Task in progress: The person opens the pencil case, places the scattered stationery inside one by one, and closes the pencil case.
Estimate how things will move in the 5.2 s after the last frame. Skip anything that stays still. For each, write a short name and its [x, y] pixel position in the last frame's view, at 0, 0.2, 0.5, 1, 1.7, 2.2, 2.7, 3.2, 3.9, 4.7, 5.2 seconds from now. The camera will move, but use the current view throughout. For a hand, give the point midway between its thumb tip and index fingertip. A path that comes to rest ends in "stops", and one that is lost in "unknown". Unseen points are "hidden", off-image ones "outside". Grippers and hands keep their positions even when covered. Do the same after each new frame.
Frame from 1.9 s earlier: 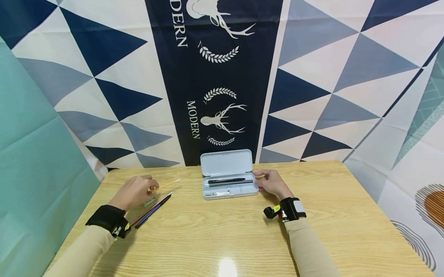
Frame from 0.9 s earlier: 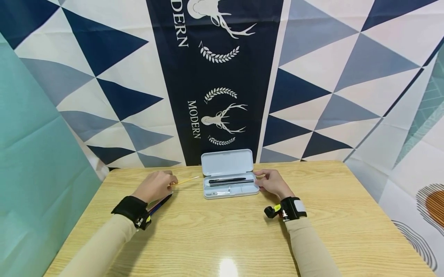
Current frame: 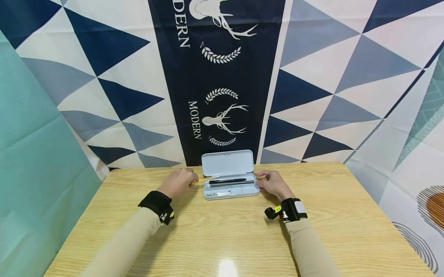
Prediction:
yellow pencil: [203, 180] [208, 181] [216, 181] [223, 181] [233, 181] [234, 183] [234, 183] [229, 184] stops
left hand: [198, 184] [204, 184] [211, 185] [221, 182] [236, 180] [236, 182] [236, 182] [233, 178] [223, 179] [204, 185] [197, 192]

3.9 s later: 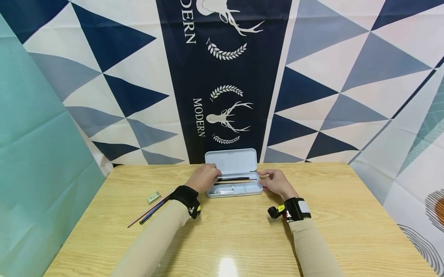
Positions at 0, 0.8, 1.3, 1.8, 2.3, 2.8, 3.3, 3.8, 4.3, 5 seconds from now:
red pencil: [151, 209] [151, 209] [151, 209] [151, 209] [151, 209] [151, 209] [164, 198] [162, 199] [162, 199] [162, 194]
left hand: [226, 177] [207, 182] [200, 190] [189, 195] [174, 199] [167, 200] [165, 202] [165, 204] [165, 205] [164, 201]

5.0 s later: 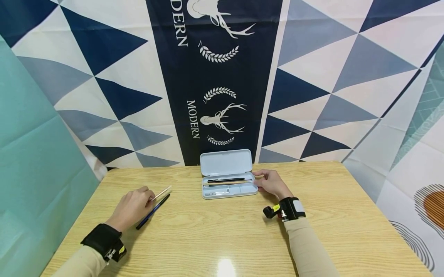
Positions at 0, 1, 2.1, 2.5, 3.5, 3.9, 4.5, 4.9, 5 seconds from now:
red pencil: [157, 196] [161, 191] [173, 179] [185, 177] [206, 174] [214, 173] [228, 176] [232, 176] [233, 175]
left hand: [159, 203] [162, 194] [176, 181] [187, 177] [209, 173] [217, 174] [230, 177] [234, 176] [235, 176]

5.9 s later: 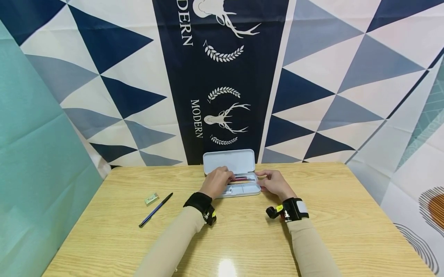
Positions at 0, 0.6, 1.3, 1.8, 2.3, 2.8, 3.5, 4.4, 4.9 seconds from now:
left hand: [239, 179] [240, 179] [239, 177] [237, 175] [229, 178] [220, 180] [212, 190] [187, 196] [166, 202]

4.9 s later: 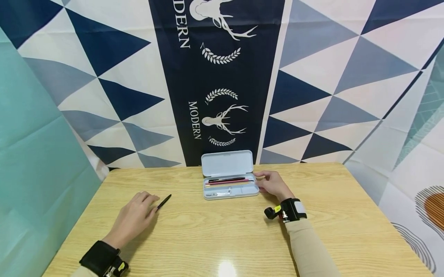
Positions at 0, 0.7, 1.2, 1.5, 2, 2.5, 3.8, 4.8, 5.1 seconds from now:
blue pen with black cap: [161, 205] [161, 205] [157, 209] [157, 209] [158, 208] [154, 198] [165, 190] [191, 180] [196, 179]
left hand: [164, 204] [164, 209] [164, 212] [164, 212] [164, 211] [159, 202] [168, 192] [194, 182] [198, 181]

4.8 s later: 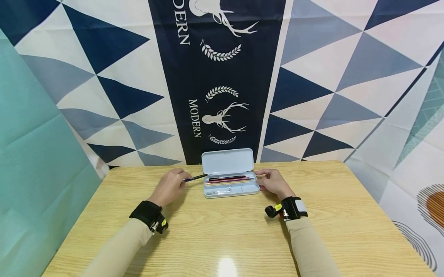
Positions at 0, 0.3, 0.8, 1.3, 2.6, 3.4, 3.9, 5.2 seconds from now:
blue pen with black cap: [191, 179] [197, 178] [209, 177] [224, 176] [228, 178] [228, 179] stops
left hand: [194, 181] [198, 180] [212, 178] [225, 176] [228, 181] [228, 179] [231, 179] [233, 179]

